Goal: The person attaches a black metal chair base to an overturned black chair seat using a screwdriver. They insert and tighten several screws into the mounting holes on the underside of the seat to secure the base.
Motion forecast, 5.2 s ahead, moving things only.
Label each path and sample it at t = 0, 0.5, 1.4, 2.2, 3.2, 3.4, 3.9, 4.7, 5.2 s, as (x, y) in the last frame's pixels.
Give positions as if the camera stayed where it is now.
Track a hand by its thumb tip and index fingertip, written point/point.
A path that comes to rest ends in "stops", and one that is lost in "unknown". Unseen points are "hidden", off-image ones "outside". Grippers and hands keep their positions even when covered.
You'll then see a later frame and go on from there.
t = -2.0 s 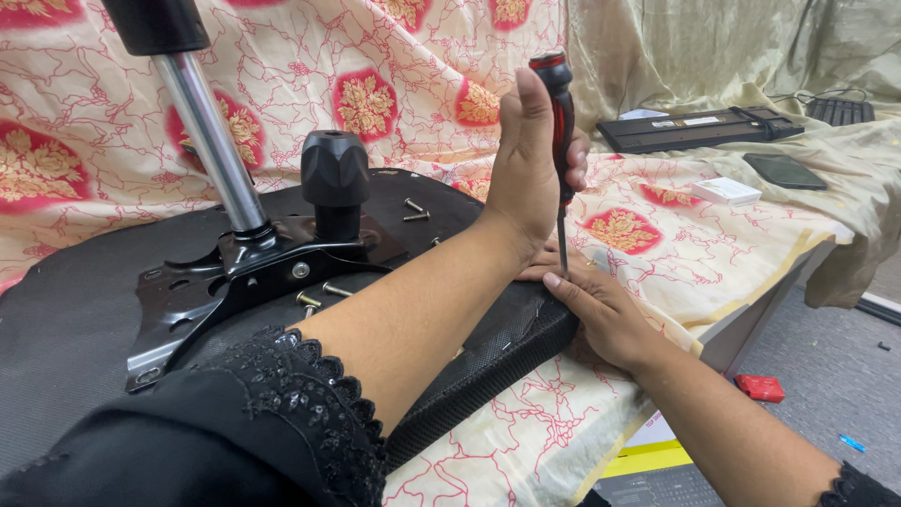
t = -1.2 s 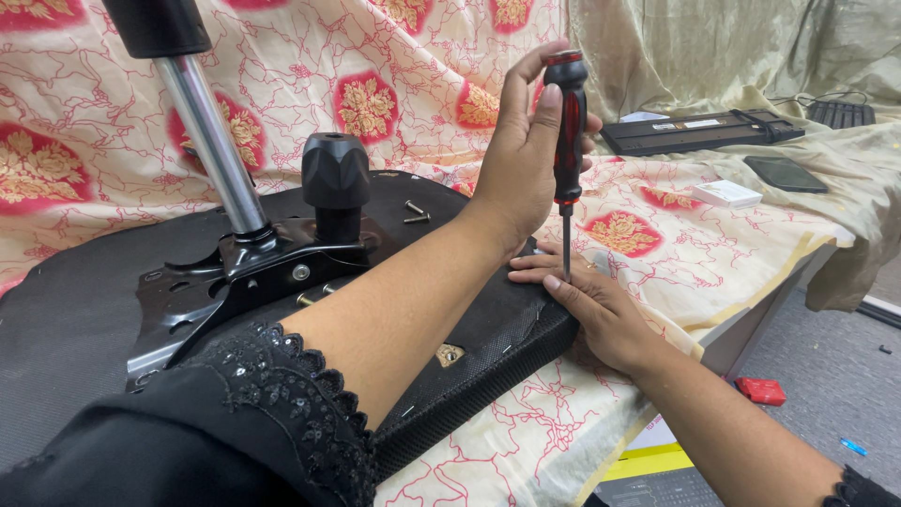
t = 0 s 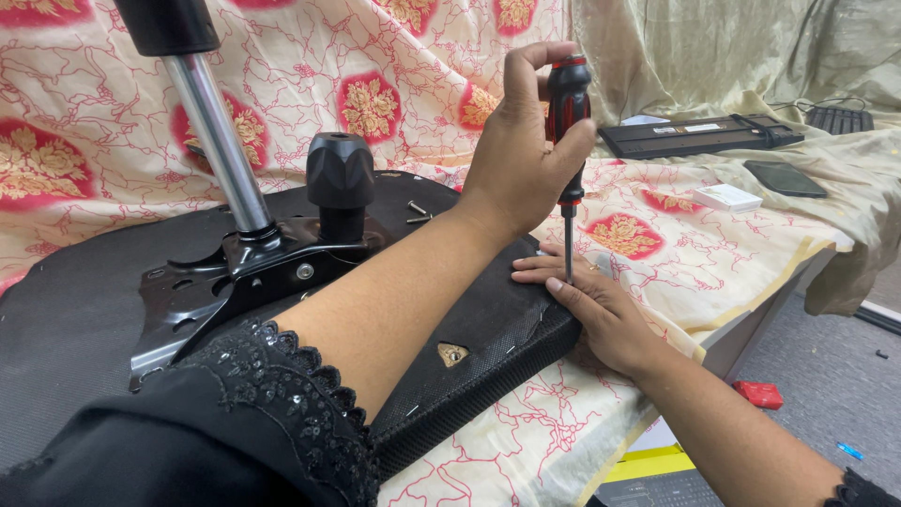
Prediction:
red and black screwdriver: (570, 172) (543, 172) (560, 177) (560, 178) (344, 137) (281, 189) (285, 235) (286, 241) (286, 244)
silver screw: (420, 220) (420, 220) (420, 220) (420, 220) (420, 220) (420, 220) (420, 220) (421, 213) (407, 260)
left hand: (595, 121)/(562, 45) (560, 119)/(530, 55) (623, 117)/(564, 102) (578, 103)/(599, 67) (340, 25)/(315, 25) (268, 94)/(250, 75) (315, 141)/(297, 115) (312, 144)/(298, 124) (311, 148)/(294, 125)
right hand: (554, 283)/(521, 285) (550, 284)/(518, 282) (583, 257)/(529, 257) (588, 259)/(527, 265) (559, 286)/(526, 277) (551, 291)/(521, 279) (477, 245)/(467, 221) (423, 208)/(427, 203) (414, 245)/(415, 245)

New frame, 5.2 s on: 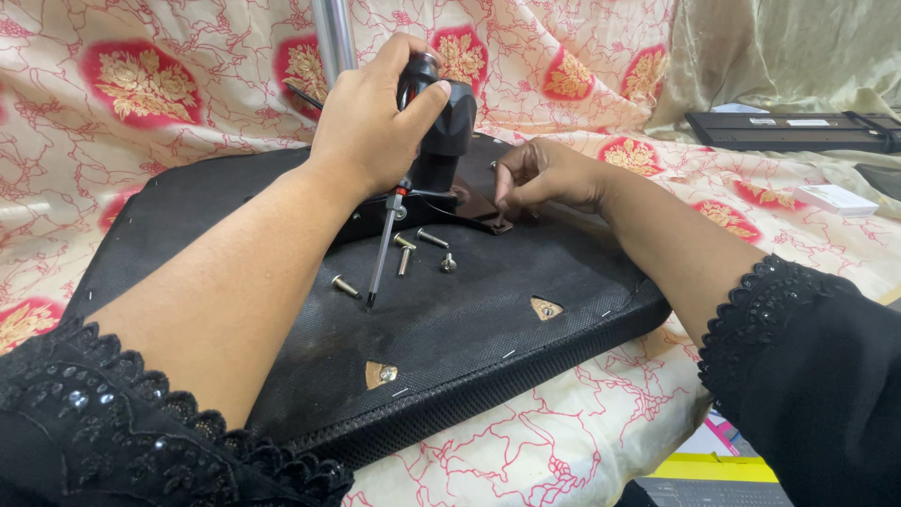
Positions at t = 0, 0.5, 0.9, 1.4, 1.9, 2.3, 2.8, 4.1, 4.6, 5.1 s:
red and black screwdriver: (401, 183) (403, 183) (404, 182) (402, 183) (402, 183) (403, 183) (402, 186) (462, 283) stops
silver screw: (501, 218) (496, 227) (493, 227) (495, 226) (494, 227) (494, 227) (502, 199) hidden hidden hidden
left hand: (443, 87)/(427, 64) (444, 86)/(428, 64) (446, 87)/(429, 62) (443, 87)/(427, 65) (442, 88)/(425, 62) (443, 88)/(427, 65) (448, 92)/(432, 64) (359, 40)/outside (376, 94)/(330, 63) (383, 96)/(334, 60)
right hand: (506, 206)/(506, 206) (498, 224)/(496, 219) (495, 229)/(488, 222) (494, 217)/(491, 218) (494, 221)/(492, 221) (498, 227)/(491, 221) (504, 179)/(502, 182) (507, 236)/(499, 208) stops

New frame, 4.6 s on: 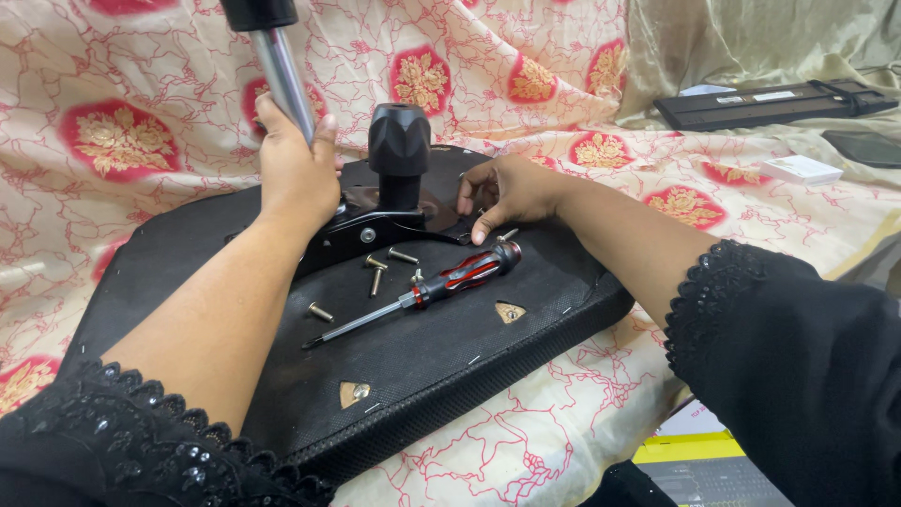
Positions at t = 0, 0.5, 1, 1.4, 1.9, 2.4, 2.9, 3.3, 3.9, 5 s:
left hand: (330, 121)/(283, 97) (338, 122)/(287, 95) (339, 123)/(283, 92) (337, 121)/(285, 91) (333, 118)/(287, 93) (334, 136)/(276, 94) (144, 82)/(141, 79) (230, 272)/(228, 249) (218, 279)/(220, 260) (250, 332)/(220, 268)
right hand: (477, 245)/(466, 214) (479, 246)/(469, 216) (482, 244)/(472, 216) (478, 243)/(467, 213) (477, 244)/(460, 216) (477, 243)/(460, 213) (477, 244)/(458, 211) (475, 237)/(459, 209) (387, 138)/(401, 91) (286, 136)/(298, 101)

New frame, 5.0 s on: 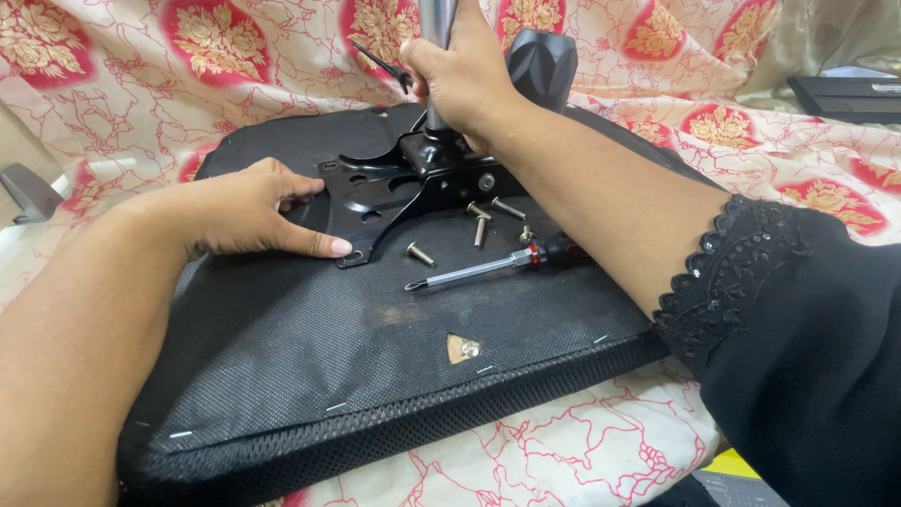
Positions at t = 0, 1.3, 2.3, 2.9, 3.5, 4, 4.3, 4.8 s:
left hand: (343, 260)/(310, 189) (326, 250)/(311, 184) (333, 245)/(315, 188) (331, 240)/(313, 184) stops
right hand: (406, 48)/(423, 8) (401, 36)/(410, 22) (396, 41)/outside (394, 38)/(409, 2) (392, 40)/(411, 6) (392, 36)/outside (396, 44)/outside (398, 51)/(411, 15)

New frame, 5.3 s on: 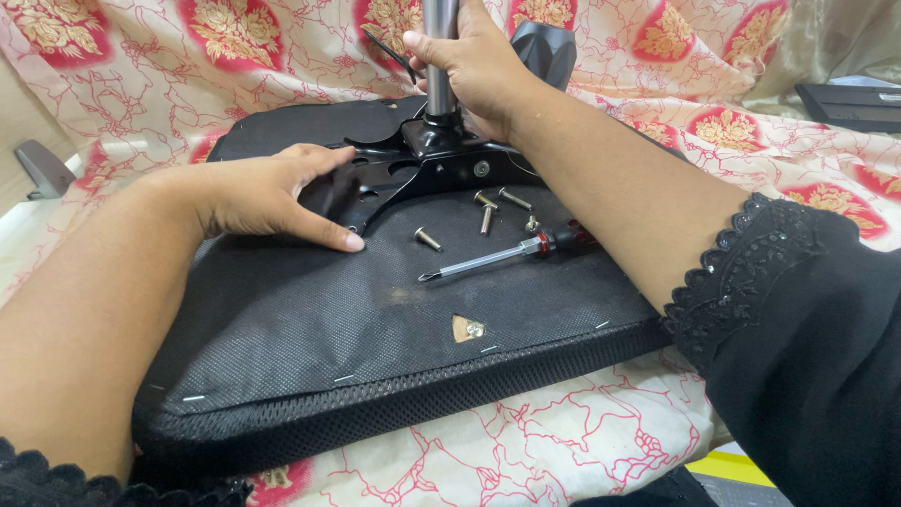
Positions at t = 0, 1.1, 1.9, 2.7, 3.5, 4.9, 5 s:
left hand: (353, 253)/(344, 154) (358, 247)/(322, 121) (267, 225)/(205, 181) (235, 207)/(250, 242) (216, 199)/(241, 230) (343, 252)/(326, 193) (342, 249)/(329, 195)
right hand: (411, 40)/(425, 8) (415, 70)/outside (715, 148)/(740, 126) (731, 233)/(724, 198) (754, 242)/(732, 209) (424, 67)/(442, 3) (428, 69)/(444, 12)

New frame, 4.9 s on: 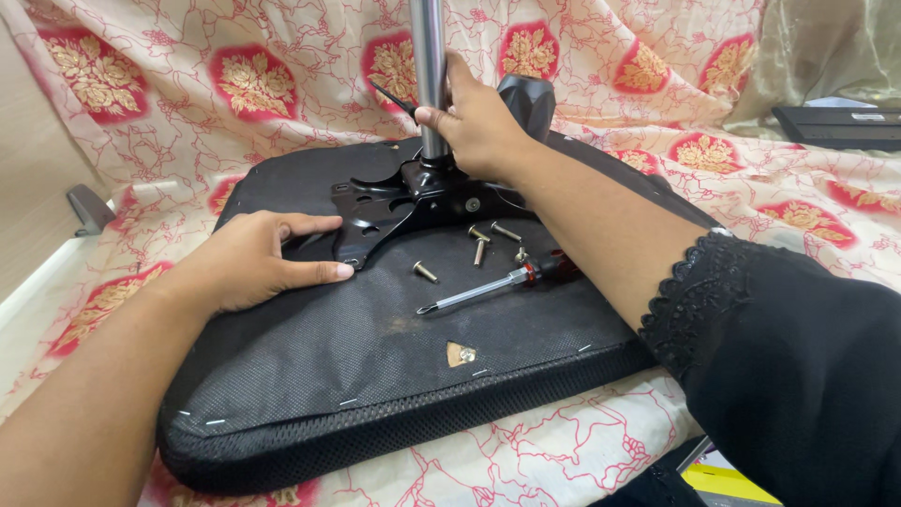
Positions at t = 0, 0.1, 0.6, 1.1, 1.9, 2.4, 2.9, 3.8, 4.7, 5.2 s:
red and black screwdriver: (532, 270) (532, 270) (532, 270) (532, 270) (532, 270) (532, 270) (532, 270) (538, 271) (541, 228) (538, 240)
silver screw: (425, 272) (425, 272) (425, 272) (425, 272) (425, 272) (425, 272) (425, 272) (425, 272) (424, 267) (351, 247)
left hand: (350, 280)/(333, 226) (349, 277)/(336, 229) (349, 283)/(344, 236) (352, 280)/(350, 236) (350, 289)/(341, 244) (350, 286)/(341, 243) (350, 284)/(337, 243) (337, 259)/(342, 233) (410, 277)/(403, 259) (347, 237)/(355, 231)
right hand: (420, 113)/(434, 58) (424, 114)/(436, 65) (425, 113)/(443, 53) (428, 113)/(439, 63) (421, 121)/(432, 66) (418, 115)/(424, 61) (424, 119)/(433, 69) (568, 273)/(550, 233) (578, 249)/(576, 230) (573, 255)/(571, 241)

